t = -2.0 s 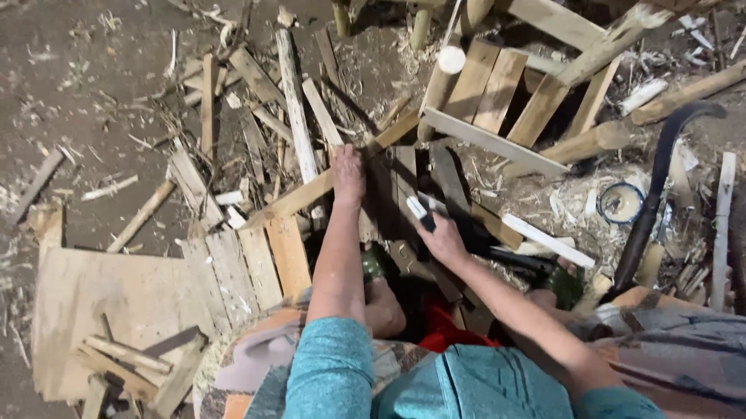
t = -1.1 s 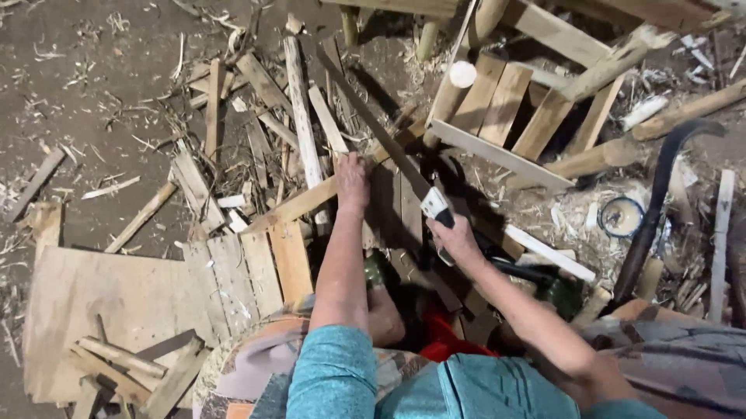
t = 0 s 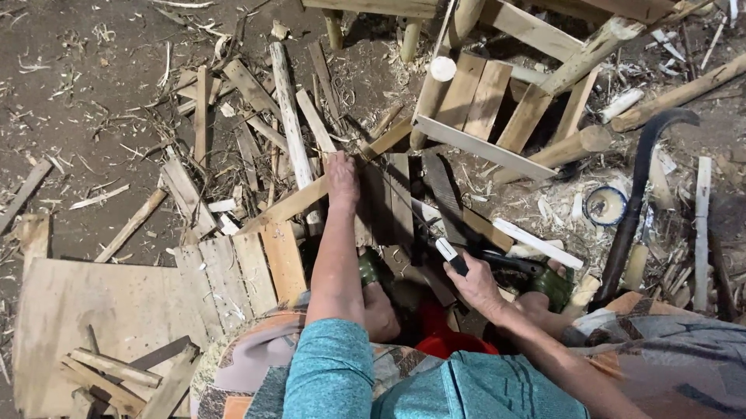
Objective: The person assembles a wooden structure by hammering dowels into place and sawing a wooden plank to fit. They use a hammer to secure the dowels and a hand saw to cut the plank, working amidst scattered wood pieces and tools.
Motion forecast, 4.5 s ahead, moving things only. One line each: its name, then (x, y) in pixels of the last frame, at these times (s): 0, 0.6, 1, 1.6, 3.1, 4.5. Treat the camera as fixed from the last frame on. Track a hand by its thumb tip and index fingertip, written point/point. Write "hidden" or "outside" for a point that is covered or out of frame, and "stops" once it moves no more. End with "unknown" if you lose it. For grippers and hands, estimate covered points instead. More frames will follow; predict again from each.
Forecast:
hand saw with black and white handle: (413, 211) (390, 181) (378, 168) (377, 155) (375, 155) (403, 202)
right hand: (443, 266)/(453, 269) (415, 234)/(425, 240) (401, 212)/(409, 215) (412, 213)/(417, 218) (403, 209)/(410, 212) (433, 251)/(438, 243)

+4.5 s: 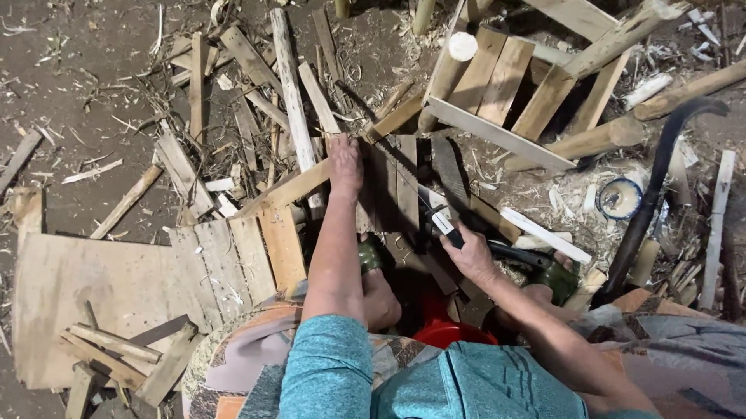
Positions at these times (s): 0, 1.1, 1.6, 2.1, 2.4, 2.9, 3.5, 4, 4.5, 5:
hand saw with black and white handle: (410, 186) (377, 142) (409, 184) (410, 184) (361, 131) (404, 181) (412, 178) (408, 186) (384, 152) (404, 182)
right hand: (439, 239)/(445, 231) (402, 196)/(411, 193) (434, 241)/(443, 236) (434, 232)/(440, 227) (391, 183)/(399, 182) (428, 233)/(435, 227) (437, 230)/(444, 223) (436, 239)/(441, 226) (406, 202)/(414, 199) (430, 233)/(439, 233)

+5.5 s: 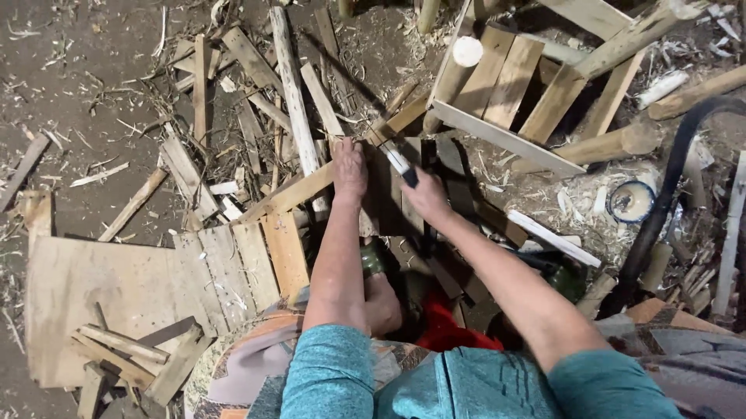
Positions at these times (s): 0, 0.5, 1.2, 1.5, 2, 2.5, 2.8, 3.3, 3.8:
hand saw with black and white handle: (375, 133) (412, 187) (392, 163) (410, 184) (410, 182) (409, 183) (369, 140) (413, 179) (412, 189)
right hand: (402, 188)/(408, 181) (438, 240)/(445, 234) (420, 219)/(427, 215) (438, 242)/(444, 234) (436, 235)/(450, 240) (434, 237)/(443, 235) (401, 196)/(407, 190) (442, 236)/(455, 238) (437, 246)/(447, 241)

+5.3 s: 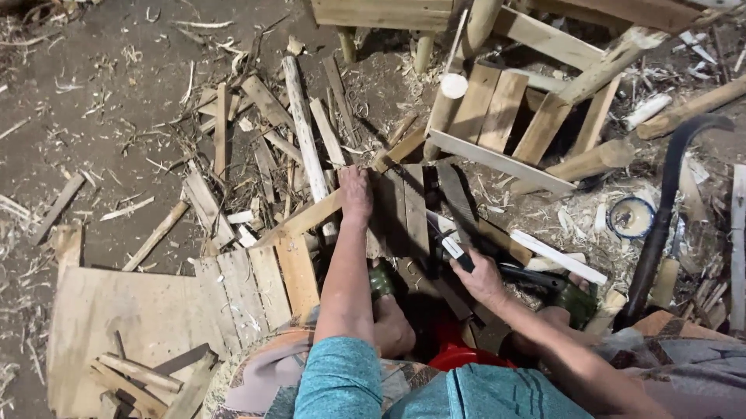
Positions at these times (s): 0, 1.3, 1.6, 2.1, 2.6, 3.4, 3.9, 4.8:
hand saw with black and white handle: (420, 212) (416, 213) (382, 178) (410, 206) (411, 204) (408, 203) (398, 177) (419, 190)
long narrow wooden plank: (338, 199) (337, 199) (336, 200) (335, 195) (335, 198) (333, 193) (331, 197) (332, 213)
right hand: (447, 264)/(457, 262) (443, 265)/(454, 258) (411, 228)/(417, 222) (439, 257)/(444, 250) (440, 255)/(449, 249) (435, 255)/(445, 249) (420, 228)/(433, 235) (457, 260)/(467, 229)

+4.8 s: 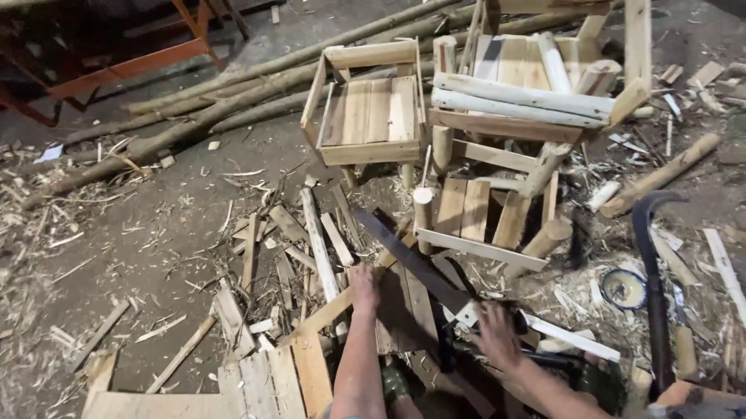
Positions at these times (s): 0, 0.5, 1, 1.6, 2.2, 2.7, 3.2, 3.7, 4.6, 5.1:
hand saw with black and white handle: (422, 268) (430, 270) (430, 270) (414, 261) (413, 289) (418, 300) (387, 272) (418, 291) (390, 266) (415, 290)
long narrow wooden plank: (347, 296) (353, 290) (346, 278) stops
small dark slatted wooden stool: (403, 310) (404, 310) (397, 286) (388, 281) stops
left hand: (369, 276)/(371, 270) (377, 271)/(378, 270) (371, 266)/(365, 259) (364, 265)/(359, 262) (359, 264)/(359, 265) stops
right hand: (468, 335)/(472, 303) (428, 360)/(422, 355) (430, 323)/(429, 322) (455, 312)/(451, 283) (444, 329)/(447, 314) (450, 340)/(452, 324) (417, 310)/(417, 298) (449, 331)/(450, 320) (414, 307)/(416, 296) (446, 332)/(447, 319)

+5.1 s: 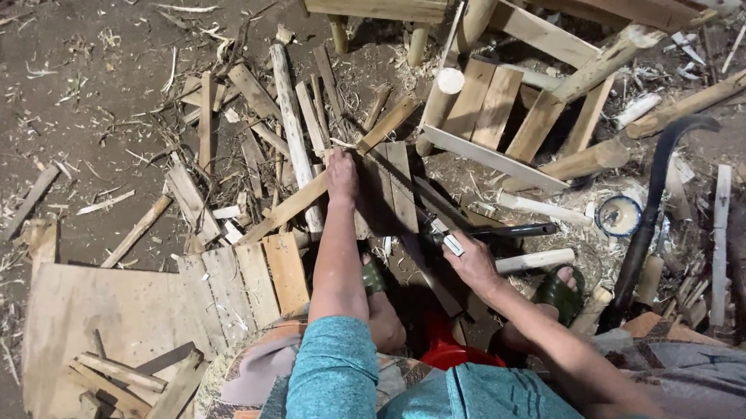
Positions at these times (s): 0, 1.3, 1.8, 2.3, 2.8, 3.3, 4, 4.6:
hand saw with black and white handle: (416, 205) (417, 206) (387, 169) (413, 194) (417, 204) (373, 154) (413, 197) (378, 155)
right hand: (442, 250)/(444, 236) (439, 247)/(443, 237) (407, 213)/(411, 205) (435, 239)/(438, 230) (443, 247)/(447, 233) (399, 195)/(402, 185) (437, 242)/(441, 233) (398, 204)/(406, 194)

